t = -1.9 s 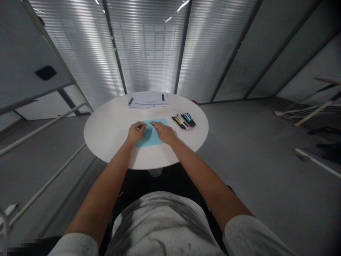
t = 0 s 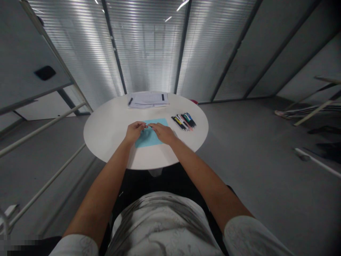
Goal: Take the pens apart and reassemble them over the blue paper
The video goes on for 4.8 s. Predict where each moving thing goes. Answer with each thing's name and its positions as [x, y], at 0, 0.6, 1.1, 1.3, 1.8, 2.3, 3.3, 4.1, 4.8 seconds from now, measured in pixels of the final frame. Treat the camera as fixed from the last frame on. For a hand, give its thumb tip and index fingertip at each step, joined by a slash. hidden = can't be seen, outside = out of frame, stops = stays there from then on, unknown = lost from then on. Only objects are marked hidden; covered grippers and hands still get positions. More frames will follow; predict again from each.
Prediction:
left hand: [146, 124]/[146, 125] [146, 124]/[146, 125] [147, 124]/[146, 125] [147, 125]/[146, 126] [148, 126]/[148, 128] [149, 126]/[147, 131] [147, 127]/[147, 128] [144, 131]/[145, 128] [148, 127]/[148, 126]

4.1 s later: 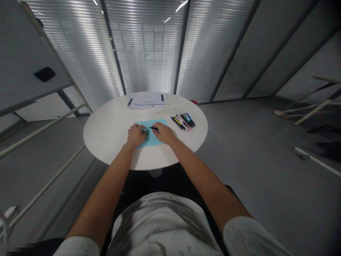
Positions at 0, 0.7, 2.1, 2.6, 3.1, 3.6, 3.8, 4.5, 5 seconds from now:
left hand: [144, 132]/[145, 129] [148, 128]/[148, 126] [149, 127]/[148, 129] [149, 128]/[148, 131] [148, 127]/[146, 130] [148, 127]/[146, 127] [147, 127]/[145, 126] [143, 124]/[142, 125] [141, 123]/[140, 124]

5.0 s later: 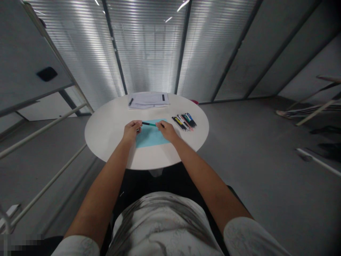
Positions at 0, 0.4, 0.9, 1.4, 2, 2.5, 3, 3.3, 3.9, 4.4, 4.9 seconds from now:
green and black pen: [152, 124] [152, 123] [152, 123] [159, 122] [162, 124] [168, 122] [171, 121] [167, 124] [171, 121] stops
left hand: [142, 122]/[141, 123] [141, 122]/[139, 123] [141, 122]/[139, 123] [150, 128]/[147, 128] [154, 133]/[151, 132] [146, 133]/[147, 132] stops
right hand: [156, 125]/[157, 127] [157, 122]/[159, 125] [158, 122]/[161, 125] [170, 113]/[167, 123] [172, 113]/[164, 120] [179, 110]/[173, 119] [165, 118]/[166, 119] [161, 125]/[159, 129] [166, 120]/[165, 126] [170, 119]/[171, 113] [170, 123]/[170, 111]

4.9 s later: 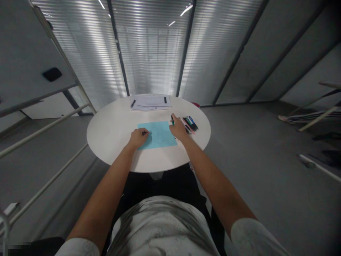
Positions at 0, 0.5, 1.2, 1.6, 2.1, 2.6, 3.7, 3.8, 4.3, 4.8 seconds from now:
green and black pen: [173, 124] [176, 124] [179, 129] stops
left hand: [147, 134]/[149, 133] [147, 134]/[148, 134] [149, 134]/[150, 131] [151, 144]/[149, 135] stops
right hand: [172, 126]/[172, 114] [179, 128]/[176, 126] [168, 133]/[166, 129] [161, 142]/[161, 133] [161, 142]/[161, 133] unknown

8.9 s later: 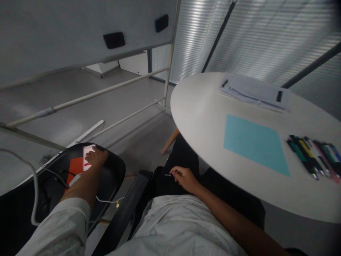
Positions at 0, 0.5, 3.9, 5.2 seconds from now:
right hand: [173, 172]/[170, 175] [174, 171]/[171, 173] outside [321, 155]/outside

